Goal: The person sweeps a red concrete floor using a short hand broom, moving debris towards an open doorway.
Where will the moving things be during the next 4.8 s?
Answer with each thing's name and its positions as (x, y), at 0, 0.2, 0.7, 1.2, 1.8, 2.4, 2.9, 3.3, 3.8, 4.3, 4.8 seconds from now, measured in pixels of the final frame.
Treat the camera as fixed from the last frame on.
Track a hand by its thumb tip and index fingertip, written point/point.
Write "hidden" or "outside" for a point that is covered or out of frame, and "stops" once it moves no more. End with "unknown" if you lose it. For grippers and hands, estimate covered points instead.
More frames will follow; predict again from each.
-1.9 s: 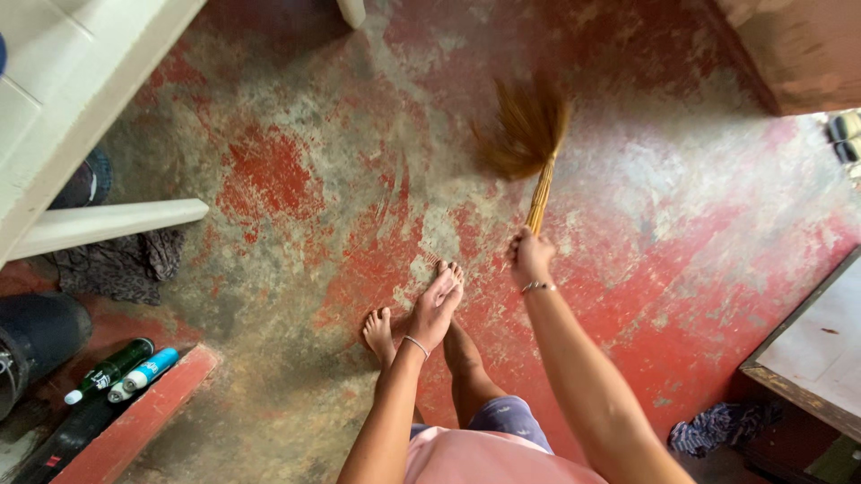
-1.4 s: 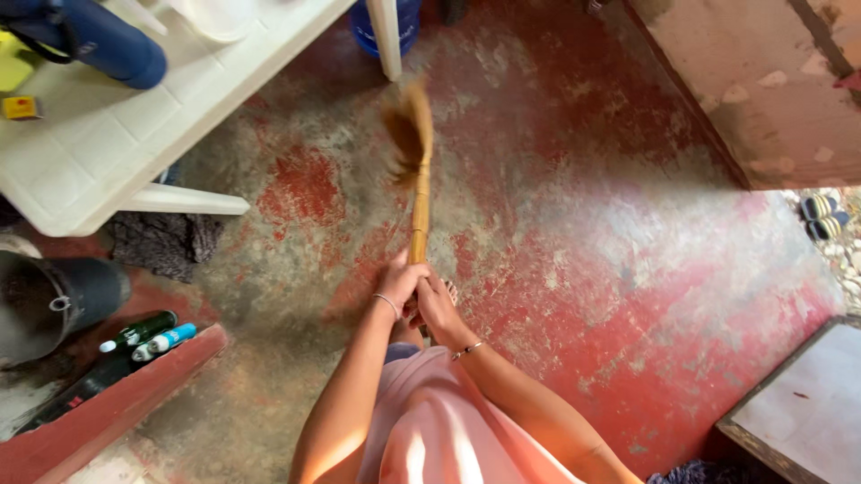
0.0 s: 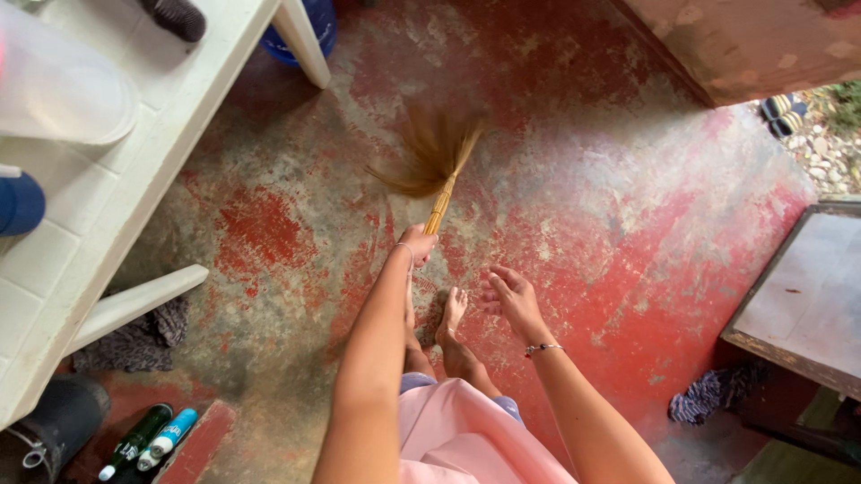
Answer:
short straw hand broom: (452, 177) (480, 172) (363, 163) (543, 159) (659, 142) (551, 162) (706, 197) (735, 130) (539, 41) (672, 111) outside
left hand: (434, 240)/(436, 237) (432, 263)/(431, 246) (407, 243)/(388, 231) (546, 220)/(540, 212) (603, 265)/(586, 232) (622, 247)/(592, 209) (625, 234)/(593, 206) (626, 200)/(592, 177) (597, 122)/(565, 109) (599, 105)/(575, 90) (619, 57)/(594, 41)
right hand: (492, 277)/(488, 270) (505, 271)/(501, 261) (551, 248)/(542, 241) (614, 252)/(603, 248) (604, 244)/(593, 254) (567, 234)/(561, 237) (672, 234)/(667, 237) (655, 217)/(651, 211) (550, 134)/(548, 141) (654, 165)/(653, 166) (601, 112)/(604, 115)

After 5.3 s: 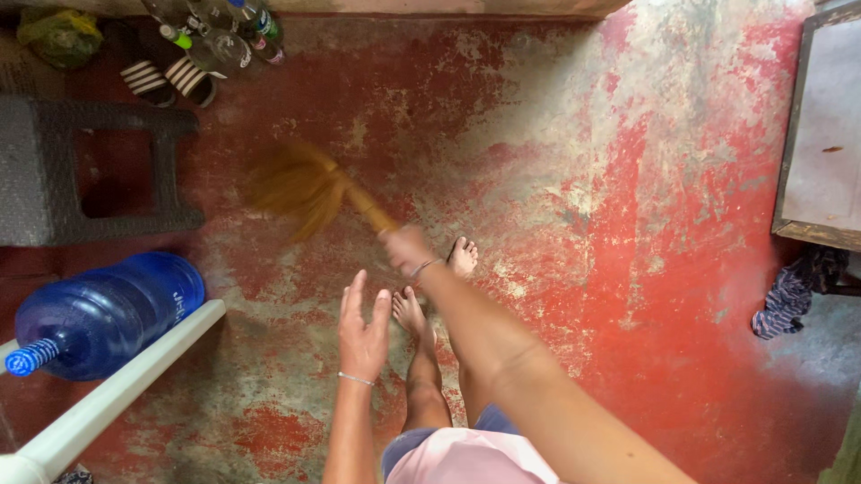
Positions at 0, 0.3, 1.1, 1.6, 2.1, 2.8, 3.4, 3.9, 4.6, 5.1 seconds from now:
short straw hand broom: (343, 181) (488, 106) (429, 134) (605, 113) (789, 137) (668, 350) (684, 103) (813, 172) (703, 157) (831, 83)
left hand: (386, 296)/(364, 273) (428, 266)/(408, 245) (499, 231)/(483, 208) (579, 210)/(558, 188) (666, 227)/(643, 202) (637, 200)/(645, 181) (622, 144)/(625, 128) (639, 149)/(644, 132) (645, 148)/(648, 133) (681, 127)/(685, 111)
right hand: (386, 234)/(390, 244) (524, 183)/(524, 190) (459, 241)/(455, 249) (627, 178)/(625, 188) (683, 294)/(703, 291) (617, 346)/(613, 352) (656, 133)/(648, 134) (709, 266)/(716, 271) (653, 179)/(649, 183) (761, 201)/(748, 194)

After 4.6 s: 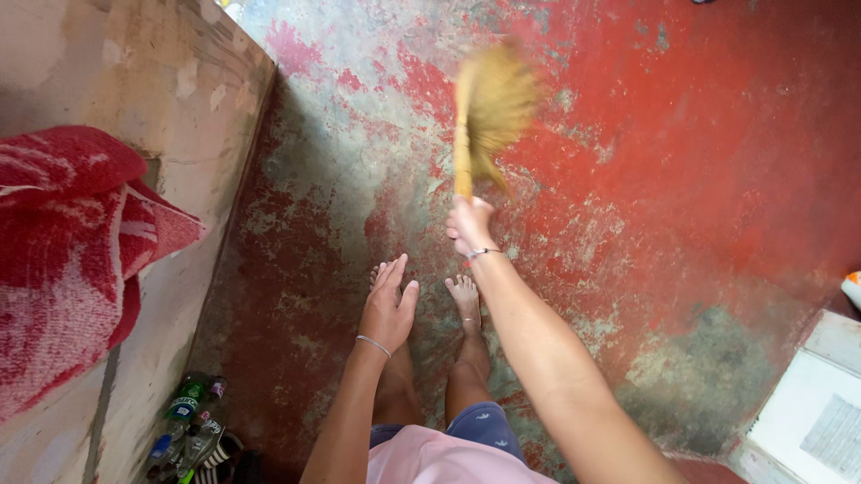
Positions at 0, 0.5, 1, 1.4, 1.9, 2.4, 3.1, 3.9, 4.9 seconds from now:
short straw hand broom: (461, 129) (442, 15) (692, 69) outside outside outside outside (337, 263) outside
left hand: (413, 285)/(402, 255) (408, 260)/(395, 228) (441, 167)/(424, 135) (442, 128)/(419, 102) (439, 113)/(417, 90) (434, 120)/(404, 96) (400, 174)/(374, 162) (434, 274)/(420, 269) (499, 202)/(477, 203)
right hand: (457, 196)/(459, 202) (528, 179)/(516, 171) (688, 126)/(683, 132) (525, 4)/(529, 9) outside (548, 12)/(548, 21) outside (478, 299)/(476, 295) (493, 129)/(497, 130)

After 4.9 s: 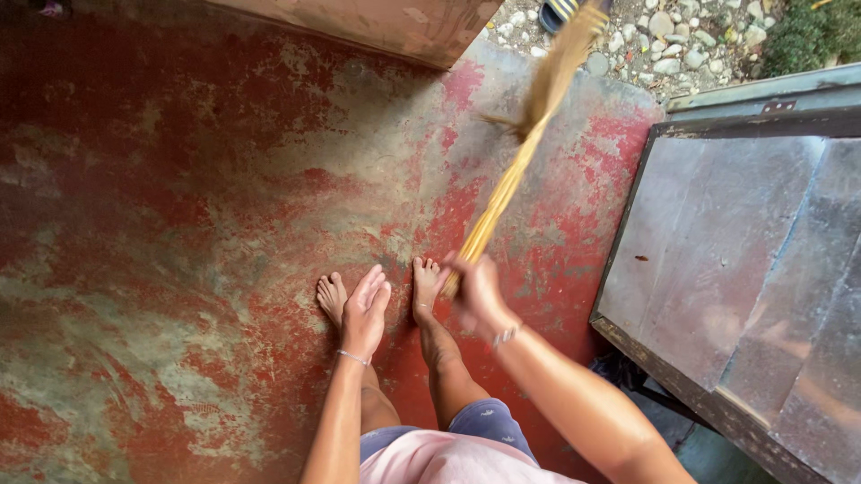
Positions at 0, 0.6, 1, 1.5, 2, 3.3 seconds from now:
short straw hand broom: (535, 133) (343, 201) (526, 141) (489, 258) outside (528, 482)
left hand: (386, 287)/(377, 268) (366, 315)/(351, 294) (399, 329)/(383, 303) (409, 439)/(389, 408) outside outside
right hand: (450, 261)/(450, 265) (418, 268)/(419, 275) (543, 211)/(545, 216) (490, 352)/(491, 359) outside outside

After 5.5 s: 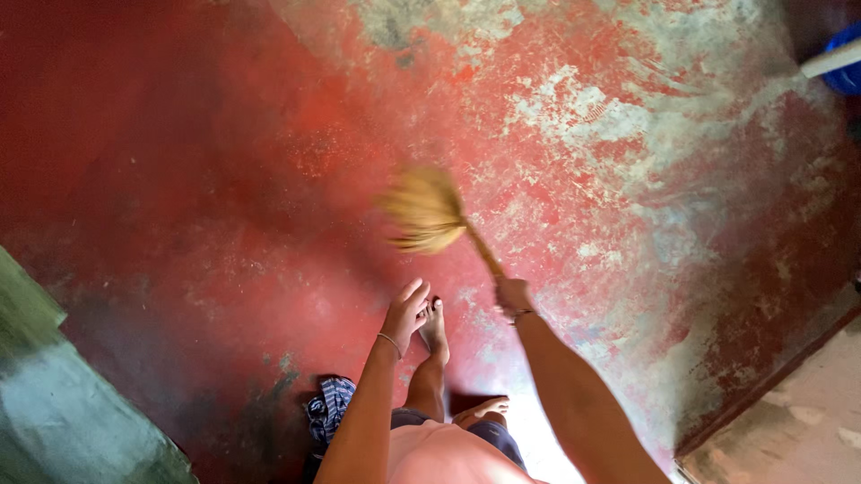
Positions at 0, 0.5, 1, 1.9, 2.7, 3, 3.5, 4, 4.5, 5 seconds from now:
short straw hand broom: (467, 225) (507, 196) (229, 228) (412, 70) (59, 271) (131, 209) (147, 127) outside (78, 140) (177, 17)
left hand: (423, 287)/(422, 281) (390, 278)/(394, 273) (292, 294)/(299, 286) (296, 214)/(297, 215) (131, 298)/(141, 295) (136, 277)/(149, 277) (107, 279)/(124, 275) outside outside/(42, 228) outside/(37, 188)
right hand: (495, 271)/(496, 284) (477, 275)/(473, 286) (293, 307)/(294, 316) (409, 154)/(410, 162) (138, 303)/(148, 302) (199, 228)/(190, 235) (195, 194)/(197, 206) (25, 326)/(36, 323) (142, 168)/(149, 169) (200, 89)/(197, 97)

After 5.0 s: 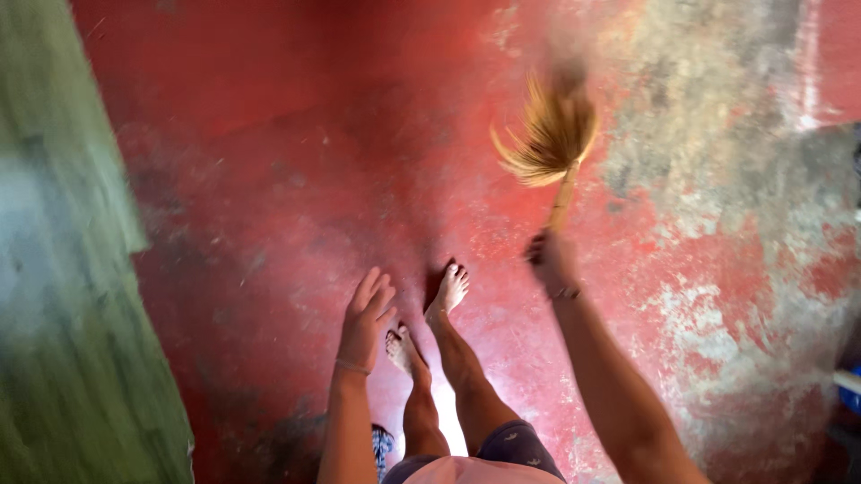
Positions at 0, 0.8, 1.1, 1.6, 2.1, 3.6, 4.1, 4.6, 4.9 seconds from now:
short straw hand broom: (574, 165) (434, 90) (562, 100) (696, 170) (517, 29) (706, 32) (729, 202) (786, 349) outside
left hand: (379, 287)/(375, 271) (442, 233)/(423, 221) (478, 222)/(458, 212) (520, 200)/(504, 188) (543, 123)/(522, 117) (683, 115)/(654, 112) (740, 181)/(707, 164) (789, 212)/(755, 197) (821, 202)/(794, 190)
right hand: (541, 229)/(536, 237) (471, 160)/(456, 162) (573, 180)/(575, 191) (603, 227)/(594, 232) (479, 150)/(472, 153) (644, 109)/(635, 117) (691, 255)/(685, 257) (728, 317)/(726, 320) (795, 213)/(782, 218)

